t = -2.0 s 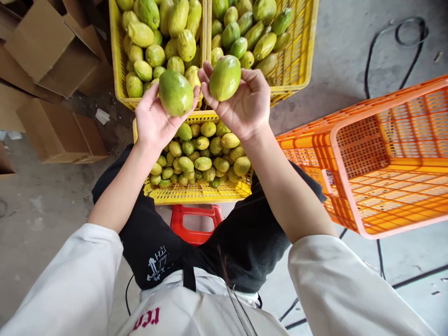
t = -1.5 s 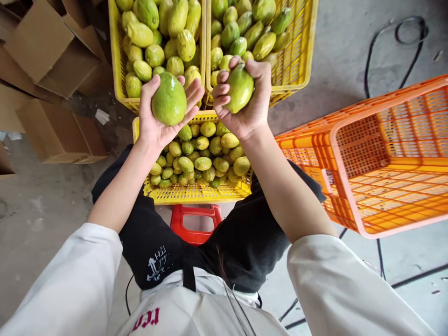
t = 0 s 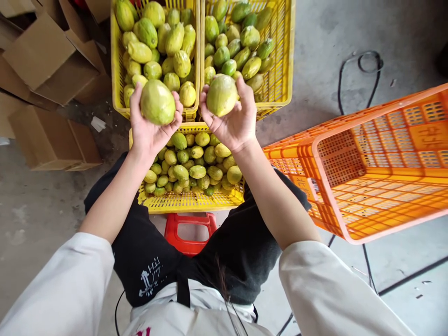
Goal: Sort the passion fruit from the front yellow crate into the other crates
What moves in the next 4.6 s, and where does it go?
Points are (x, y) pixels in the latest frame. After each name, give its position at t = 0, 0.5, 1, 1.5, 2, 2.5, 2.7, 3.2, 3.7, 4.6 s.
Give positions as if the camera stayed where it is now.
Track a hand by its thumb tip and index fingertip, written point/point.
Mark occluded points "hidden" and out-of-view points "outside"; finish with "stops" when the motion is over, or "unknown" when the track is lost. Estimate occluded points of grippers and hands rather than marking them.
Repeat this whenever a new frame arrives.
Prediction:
round glossy green fruit: (158, 103) (169, 118) (157, 112) (171, 123) (161, 119) (171, 137) (171, 139) (168, 145) (173, 153) (157, 57)
oval green fruit: (222, 95) (208, 118) (227, 106) (207, 125) (217, 113) (205, 129) (203, 135) (214, 136) hidden hidden
left hand: (140, 81)/(160, 79) (159, 93)/(173, 98) (140, 85)/(160, 89) (157, 95)/(176, 101) (147, 86)/(167, 95) (169, 113)/(178, 117) (166, 112)/(179, 122) (157, 129)/(169, 128) (170, 138)/(174, 140) (168, 98)/(160, 74)
right hand: (235, 75)/(223, 82) (206, 92)/(202, 103) (232, 82)/(223, 93) (201, 99)/(200, 111) (217, 92)/(207, 98) (196, 122)/(194, 118) (194, 125)/(192, 128) (200, 146)/(209, 147) (207, 163)/(202, 152) (200, 171)/(199, 169)

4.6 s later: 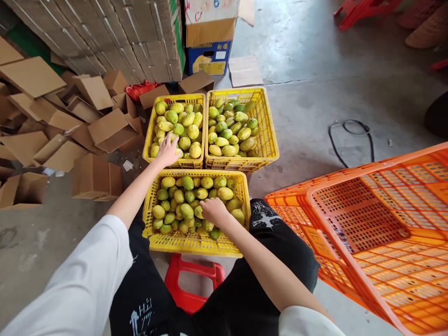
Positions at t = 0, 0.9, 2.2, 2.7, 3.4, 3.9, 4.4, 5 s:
half green, half yellow fruit: hidden hidden (190, 216) (191, 210) (183, 220) (179, 229) (181, 228) (174, 178)
large oblong yellow fruit: hidden hidden hidden hidden hidden (220, 225) (218, 214) (212, 188)
left hand: (183, 152)/(179, 138) (194, 202)/(188, 197) (189, 209)/(195, 210) (184, 208)/(190, 206) (177, 213)/(183, 215) (187, 222)/(185, 222) (184, 220)/(184, 220) (167, 167)/(179, 167)
right hand: (203, 209)/(203, 207) (209, 197)/(214, 193) unknown

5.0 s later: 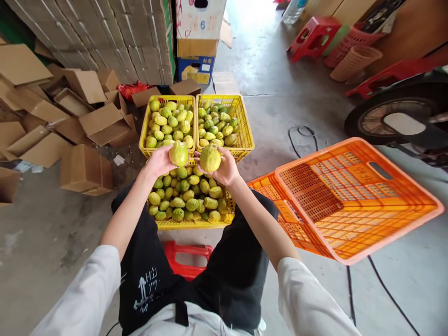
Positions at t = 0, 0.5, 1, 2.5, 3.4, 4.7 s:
large oblong yellow fruit: (210, 159) (210, 150) (208, 145) (217, 149) (217, 148) (214, 144)
right hand: (217, 149)/(205, 151) (215, 141)/(207, 140) (219, 138)/(207, 138) (223, 137)/(213, 137) stops

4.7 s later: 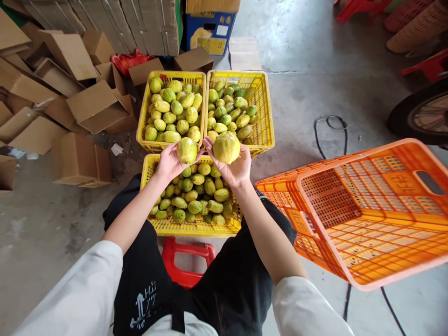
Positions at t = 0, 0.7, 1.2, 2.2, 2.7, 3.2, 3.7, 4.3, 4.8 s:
large oblong yellow fruit: (226, 147) (222, 157) (221, 152) (226, 150) (231, 156) (220, 149) (227, 155) (223, 155) (229, 152)
right hand: (239, 140)/(227, 135) (229, 143)/(221, 143) (238, 142)/(225, 138) (244, 137)/(227, 136) (245, 139)/(234, 137) (239, 141)/(228, 137) (237, 140)/(225, 142) (234, 138)/(221, 142) (242, 138)/(231, 140)

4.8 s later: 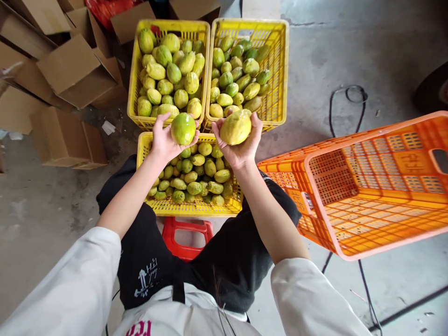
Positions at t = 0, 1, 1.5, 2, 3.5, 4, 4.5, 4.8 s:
half green, half yellow fruit: (183, 129) (185, 127) (181, 133) (187, 129) (182, 120) (178, 132) (181, 132) (189, 125)
large oblong yellow fruit: (235, 127) (218, 126) (228, 130) (221, 128) (238, 125) (234, 134) (223, 141) (231, 120)
left hand: (171, 108)/(190, 113) (174, 109)/(190, 112) (180, 112)/(190, 113) (176, 110)/(193, 110) (172, 105)/(188, 110) (175, 109)/(185, 116) (171, 109)/(187, 116) (179, 109)/(192, 111)
right hand: (253, 109)/(238, 112) (240, 108)/(223, 113) (240, 111)/(223, 117) (239, 112)/(218, 116) (256, 107)/(235, 112) (249, 111)/(235, 120) (234, 116)/(223, 123) (252, 110)/(242, 105)

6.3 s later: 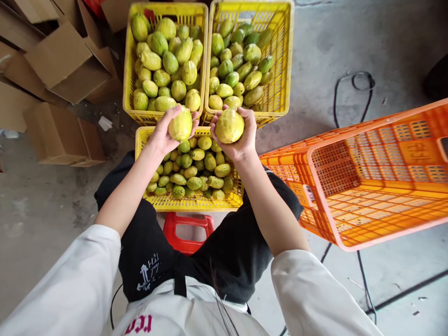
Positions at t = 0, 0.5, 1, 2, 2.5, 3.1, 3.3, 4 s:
half green, half yellow fruit: (180, 124) (188, 119) (176, 121) (176, 121) (181, 116) (172, 118) (173, 120) (180, 123)
large oblong yellow fruit: (230, 126) (226, 114) (228, 126) (226, 122) (218, 114) (228, 128) (228, 126) (233, 118)
left hand: (177, 101)/(186, 107) (175, 106)/(189, 105) (175, 103)/(185, 104) (172, 102)/(184, 105) (165, 104)/(182, 101) (163, 97)/(181, 99) (165, 97)/(183, 102) (173, 107)/(186, 103)
right hand: (238, 105)/(229, 108) (246, 106)/(233, 104) (239, 102)/(229, 107) (240, 105)/(227, 106) (240, 108)/(231, 103) (239, 103)/(219, 111) (243, 104)/(222, 107) (266, 104)/(247, 104)

